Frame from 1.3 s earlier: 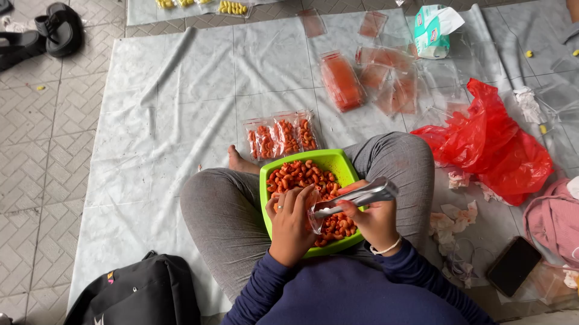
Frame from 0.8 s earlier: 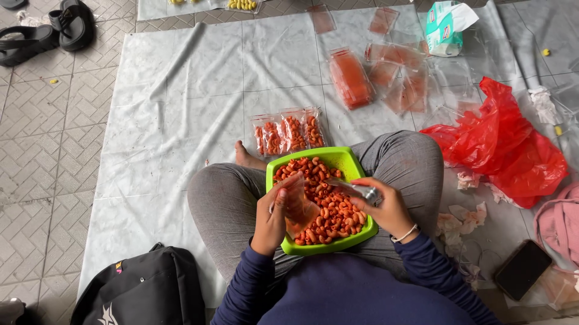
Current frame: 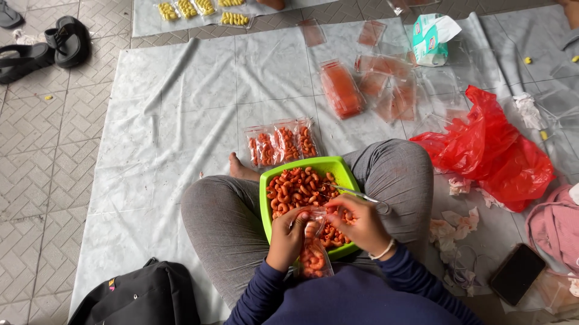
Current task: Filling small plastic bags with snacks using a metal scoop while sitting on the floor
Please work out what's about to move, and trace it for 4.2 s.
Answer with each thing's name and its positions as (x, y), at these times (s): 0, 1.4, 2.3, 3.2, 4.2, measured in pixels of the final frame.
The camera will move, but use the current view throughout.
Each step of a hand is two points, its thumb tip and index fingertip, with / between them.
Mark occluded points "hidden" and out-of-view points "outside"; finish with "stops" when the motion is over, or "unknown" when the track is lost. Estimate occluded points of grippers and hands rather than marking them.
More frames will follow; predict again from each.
small clear zip bag of orange snacks: (313, 244) (320, 238) (307, 232) (268, 181) (268, 142)
left hand: (307, 211)/(315, 208) (324, 212)/(325, 210) (294, 204)/(295, 206) (222, 193)/(228, 183) (201, 218)/(195, 206)
right hand: (326, 213)/(326, 208) (328, 208)/(330, 218) (324, 208)/(327, 213) (285, 196)/(284, 197) (278, 153)/(277, 154)

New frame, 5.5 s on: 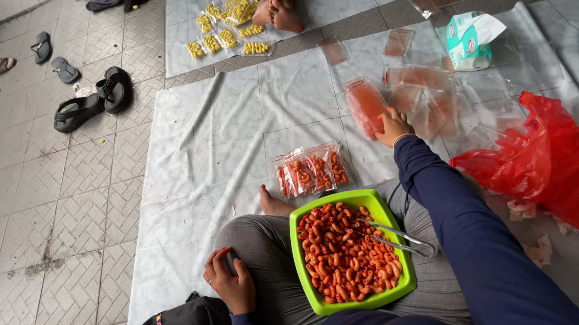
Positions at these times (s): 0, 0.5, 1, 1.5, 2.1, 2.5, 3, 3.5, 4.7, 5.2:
metal tongs: (396, 237) (396, 237) (396, 237) (396, 237) (396, 237) (396, 237) (396, 237) (396, 237) (403, 234) (384, 239)
small clear red-tinted zip bag: hidden hidden hidden (368, 108) (372, 118) (377, 139) (328, 256) (323, 295) (351, 313) (345, 315)
small clear red-tinted zip bag: hidden hidden hidden hidden hidden (400, 131) (403, 142) stops
left hand: (236, 262)/(229, 250) (235, 262)/(228, 251) (235, 261)/(228, 250) (235, 262)/(229, 250) (235, 263)/(228, 252) (238, 262)/(229, 250) (301, 258)/(329, 241) (299, 259)/(313, 236) (348, 312)/(349, 259) (340, 290)/(338, 263)
right hand: (376, 135)/(380, 120) (376, 148)/(379, 123) (379, 143)/(380, 137) (378, 153)/(378, 136) (374, 162)/(379, 153) (376, 154)/(374, 151) (350, 288)/(344, 293) outside/(350, 324) (418, 251)/(416, 235) (390, 246)/(398, 234)

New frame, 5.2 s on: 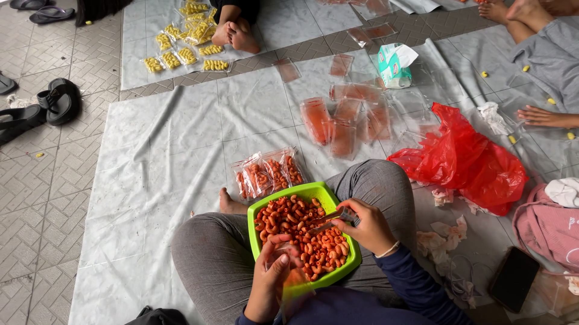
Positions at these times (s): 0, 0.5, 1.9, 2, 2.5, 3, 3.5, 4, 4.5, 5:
metal tongs: (329, 220) (330, 219) (340, 229) (343, 230) (349, 225) (321, 241) (313, 252) (307, 261) (314, 249) (321, 235)
small clear red-tinted zip bag: (293, 278) (297, 270) (301, 257) (303, 256) (299, 254) (301, 257) (294, 258) (288, 262) (300, 267) (300, 252)
left hand: (288, 257)/(288, 239) (309, 288)/(304, 243) (321, 269)/(303, 234) (321, 266)/(303, 232) (311, 270)/(299, 230) (327, 283)/(303, 236) (313, 276)/(298, 237) (304, 281)/(289, 242) (318, 281)/(305, 238) (314, 259)/(300, 243)
right hand: (333, 222)/(340, 211) (327, 227)/(327, 213) (335, 236)/(332, 229) (337, 237)/(333, 230) (351, 227)/(348, 221) (328, 240)/(324, 228) (317, 255)/(312, 239) (306, 270)/(302, 256) (312, 253)/(308, 236) (323, 235)/(318, 225)

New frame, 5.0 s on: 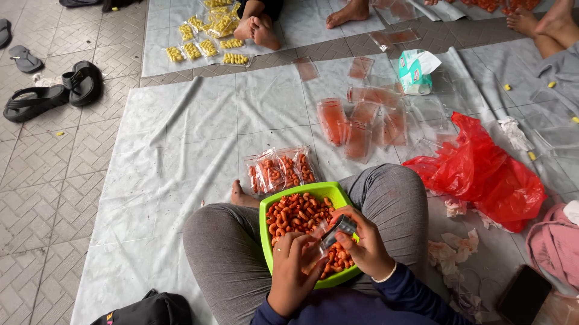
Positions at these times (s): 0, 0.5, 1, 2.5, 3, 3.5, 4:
metal tongs: (334, 234) (328, 250) (358, 217) (353, 211) (347, 213) (342, 216) (350, 210)
small clear red-tinted zip bag: (313, 248) (312, 261) (301, 254) (267, 243) (278, 241) stops
left hand: (326, 257)/(313, 240) (326, 277)/(326, 243) (318, 261)/(303, 241) (281, 249)/(264, 223) (296, 248)/(274, 224) stops
right hand: (338, 233)/(333, 223) (324, 259)/(321, 245) (393, 198)/(379, 192) (348, 215)/(352, 206) (342, 219)/(345, 207) (335, 225)/(340, 212) (344, 216)/(347, 206)

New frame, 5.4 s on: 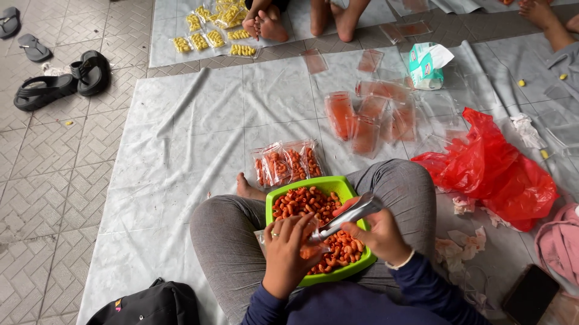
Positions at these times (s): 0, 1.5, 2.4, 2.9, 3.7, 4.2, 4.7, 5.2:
metal tongs: (346, 218) (341, 218) (320, 230) (361, 192) (350, 205) (349, 211) (325, 228) (347, 188)
left hand: (327, 247)/(312, 215) (306, 248)/(285, 219) (318, 255)/(298, 220) (314, 251)/(293, 218) stops
right hand: (341, 224)/(342, 210) (334, 226)/(339, 211) (309, 245)/(311, 225) (359, 196)/(367, 179) (340, 211)/(346, 199) (348, 214)/(349, 201) (311, 239)/(314, 221) (337, 197)/(341, 180)

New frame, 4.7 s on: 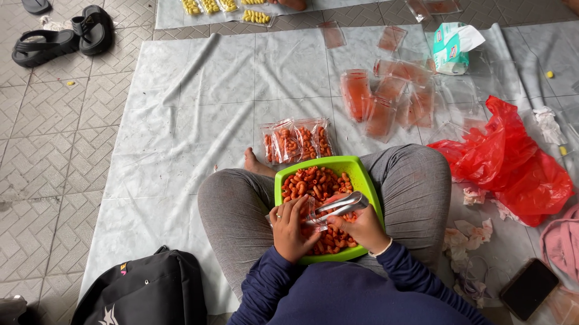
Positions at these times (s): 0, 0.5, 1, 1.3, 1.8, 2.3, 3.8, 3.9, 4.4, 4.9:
metal tongs: (337, 209) (362, 170) (333, 161) (332, 170) (338, 192) (374, 187) (356, 226) (351, 226) (336, 204) (365, 194)
right hand: (322, 219)/(326, 201) (351, 179)/(357, 162) (328, 167)/(328, 152) (325, 183)/(325, 169) (330, 198)/(327, 185) (371, 190)/(370, 178) (345, 234)/(346, 217) (341, 233)/(341, 216) (334, 210)/(331, 196) (359, 199)/(363, 187)

